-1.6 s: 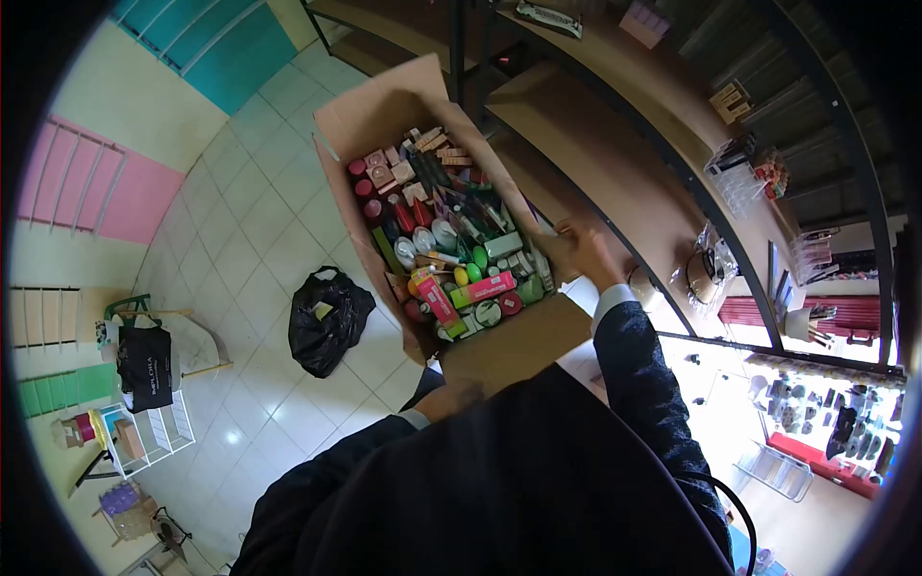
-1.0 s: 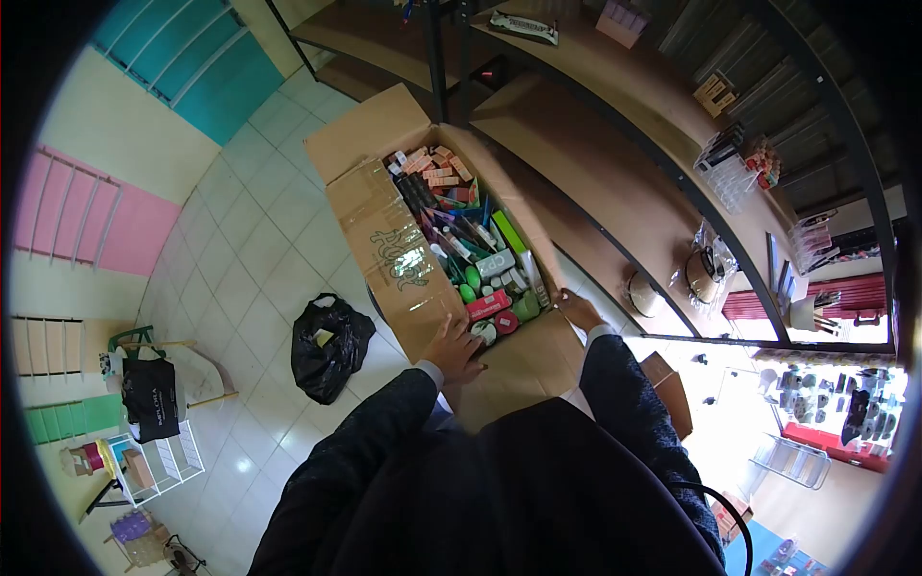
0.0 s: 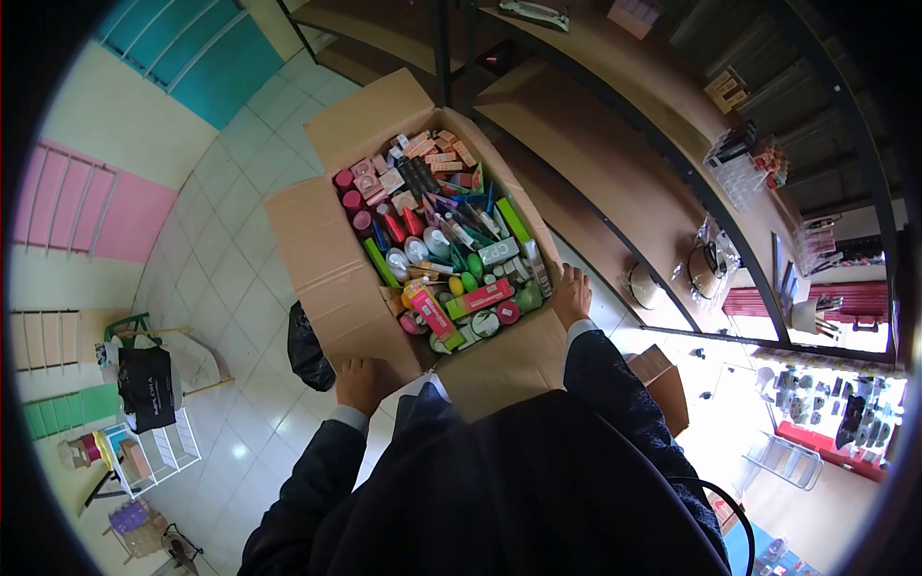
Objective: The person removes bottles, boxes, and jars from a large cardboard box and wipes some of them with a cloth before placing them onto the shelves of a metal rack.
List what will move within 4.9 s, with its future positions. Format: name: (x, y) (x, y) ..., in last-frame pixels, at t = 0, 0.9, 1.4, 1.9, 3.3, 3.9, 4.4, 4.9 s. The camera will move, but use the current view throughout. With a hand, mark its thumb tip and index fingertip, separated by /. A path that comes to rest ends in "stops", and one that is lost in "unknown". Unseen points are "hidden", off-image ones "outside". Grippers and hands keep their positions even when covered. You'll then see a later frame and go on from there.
large cardboard box of cosmetics: (439, 245) (432, 251) (422, 257) (419, 249) (450, 262) (448, 259) (437, 257) (385, 221)
left hand: (382, 373)/(372, 367) (379, 343)/(377, 339) (346, 327)/(341, 320) (453, 408)/(440, 406) (419, 368)/(410, 367) (432, 374)/(407, 372) (397, 362)/(382, 359) (336, 324)/(303, 319)
right hand: (559, 284)/(565, 265) (532, 322)/(530, 319) (485, 360)/(496, 356) (499, 185)/(508, 182) (560, 196)/(563, 193) (564, 193)/(564, 192) (553, 201)/(556, 202) (501, 190)/(503, 189)

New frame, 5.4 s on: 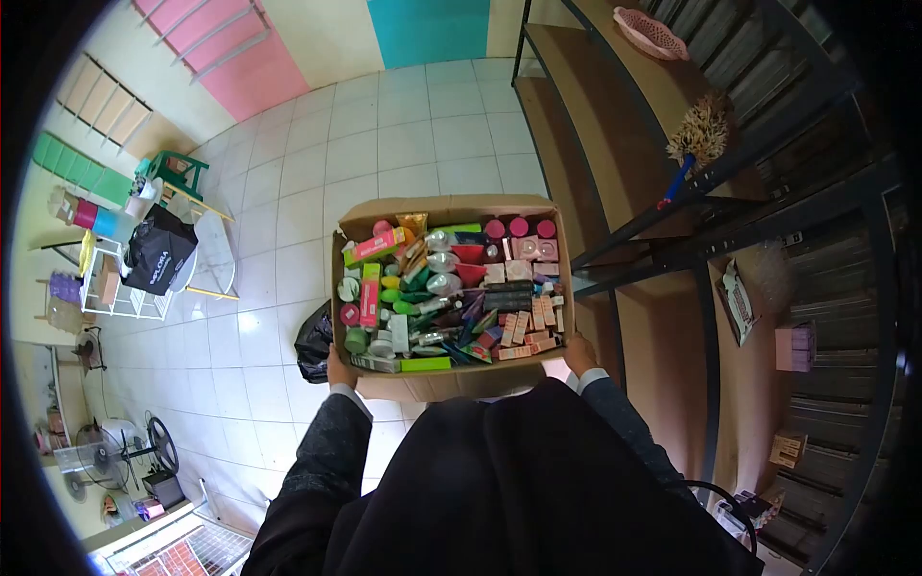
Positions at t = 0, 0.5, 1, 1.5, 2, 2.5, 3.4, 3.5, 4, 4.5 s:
pink bottle: (494, 229) (494, 229) (509, 236) (543, 200) (619, 201) hidden hidden hidden hidden hidden
pink bottle: (519, 228) (519, 228) (519, 228) (519, 228) (519, 228) (519, 228) (519, 228) (519, 228) (519, 228) (502, 243)
left hand: (358, 368)/(328, 342) (359, 361)/(331, 342) (357, 365)/(333, 344) (378, 319)/(341, 282) (688, 301)/(682, 226) (779, 356)/(807, 279) (692, 299)/(685, 244) (692, 299)/(685, 244) (484, 231)/(472, 211) (514, 235)/(524, 223)
right hand: (570, 342)/(574, 339) (501, 225)/(497, 217) (494, 225)/(493, 210) (581, 167)/(567, 137) (822, 264)/(803, 147) unknown

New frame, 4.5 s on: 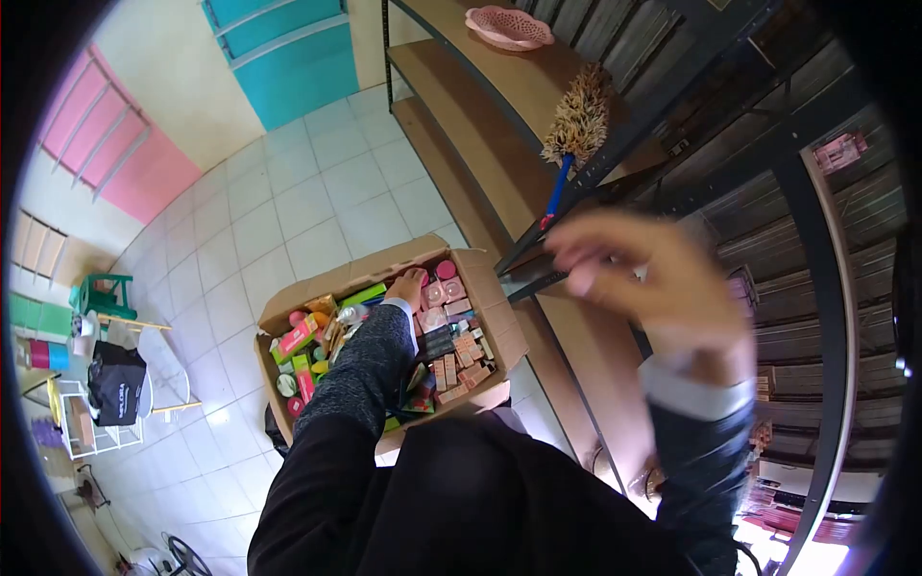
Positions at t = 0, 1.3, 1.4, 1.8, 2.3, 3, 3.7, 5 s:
pink bottle: (419, 276) (857, 297) hidden (876, 238) (867, 226) (875, 235) stops
left hand: (417, 287)/(423, 271) (779, 355)/(803, 234) (756, 329)/(776, 232) (762, 284)/(770, 216) (729, 262)/(737, 204) (691, 246)/(698, 180) (603, 270)/(609, 197) (386, 332)/(385, 316)
right hand: (581, 284)/(562, 248) (844, 351)/(875, 294) unknown

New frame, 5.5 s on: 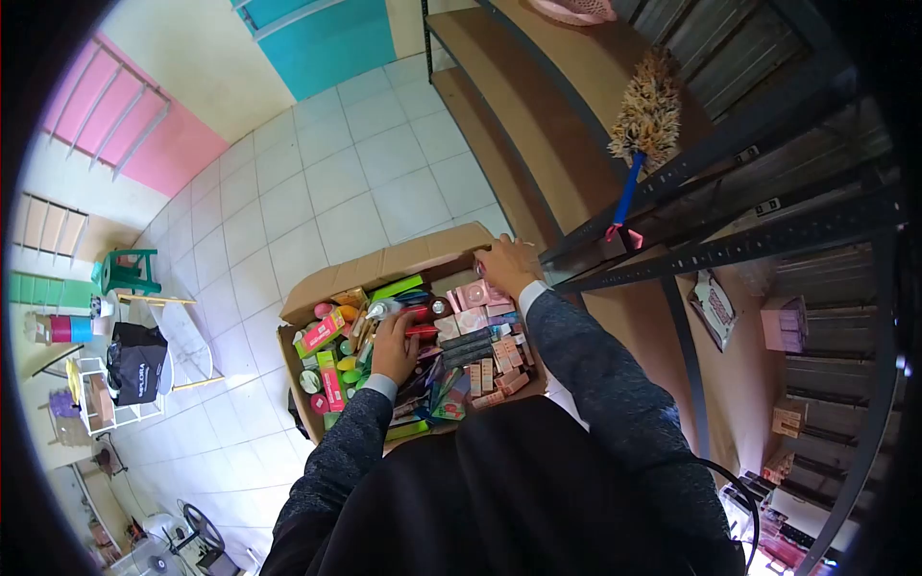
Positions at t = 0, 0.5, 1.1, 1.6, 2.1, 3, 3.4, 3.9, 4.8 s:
pink bottle: (481, 266) (664, 341) hidden hidden hidden hidden hidden hidden hidden
left hand: (416, 339)/(414, 316) (596, 379)/(610, 292) unknown
right hand: (486, 266)/(486, 261) (728, 339)/(710, 274) unknown

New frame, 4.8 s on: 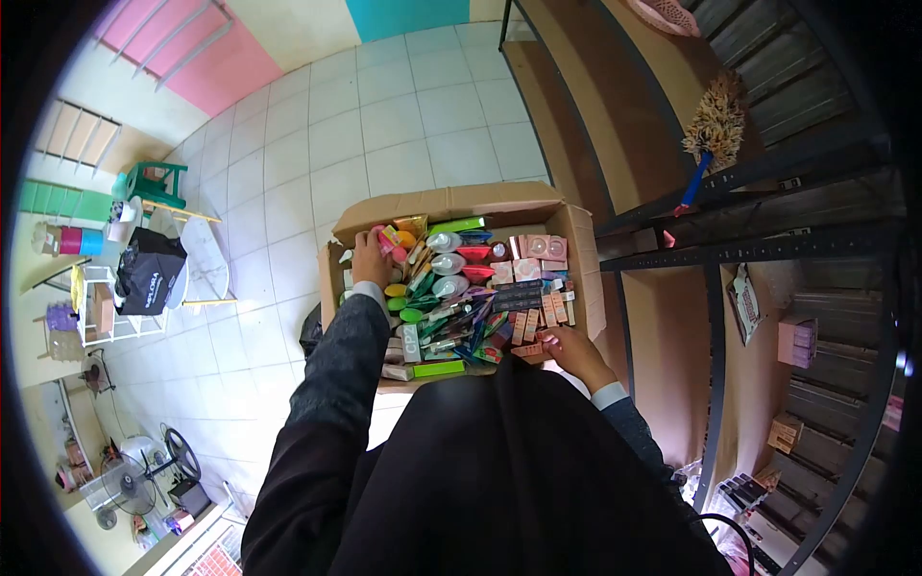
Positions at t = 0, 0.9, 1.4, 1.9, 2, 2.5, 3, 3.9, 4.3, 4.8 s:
pink and green moisturizer carton: hidden hidden hidden hidden hidden hidden hidden (376, 308) (374, 291) (450, 301)
left hand: (389, 251)/(377, 231) (769, 497)/(801, 443) (757, 504)/(775, 467) (748, 506)/(763, 467) (751, 506)/(765, 468) (746, 513)/(760, 473) (705, 456)/(724, 431) (365, 287)/(355, 276) (383, 302)/(364, 288) (420, 310)/(433, 305)

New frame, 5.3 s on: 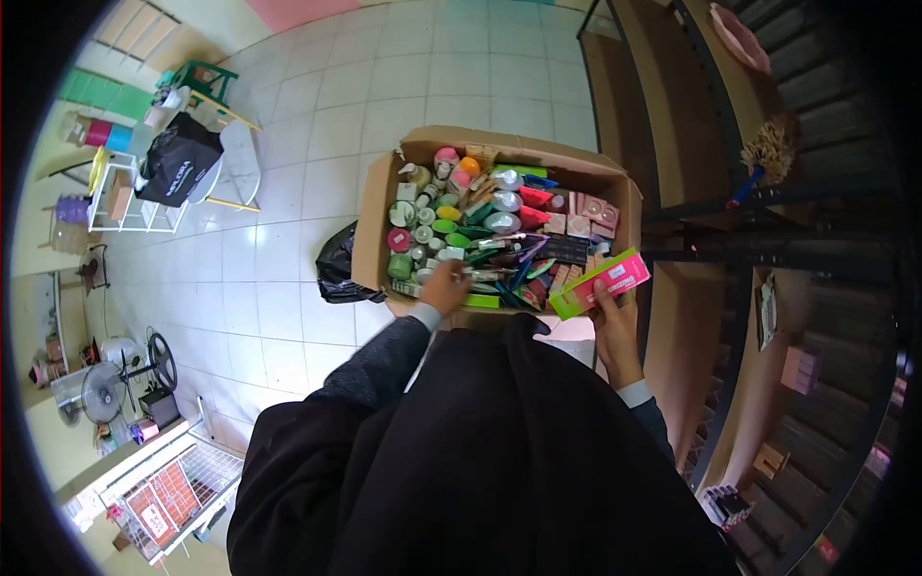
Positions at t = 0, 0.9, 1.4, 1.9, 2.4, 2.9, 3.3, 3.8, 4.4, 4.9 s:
pink and green moisturizer carton: (599, 284) (671, 337) (801, 476) hidden hidden hidden hidden hidden hidden hidden
pink and green moisturizer carton: (481, 301) (489, 304) (581, 337) (702, 379) (726, 460) (730, 490) outside hidden hidden hidden
left hand: (471, 281)/(463, 266) (487, 328)/(465, 296) (476, 294)/(475, 275) (680, 342)/(685, 333) (703, 438)/(716, 405) (703, 469)/(728, 424) (754, 561)/(783, 530) unknown
right hand: (600, 282)/(606, 267) (661, 332)/(661, 316) (768, 480)/(782, 445) unknown

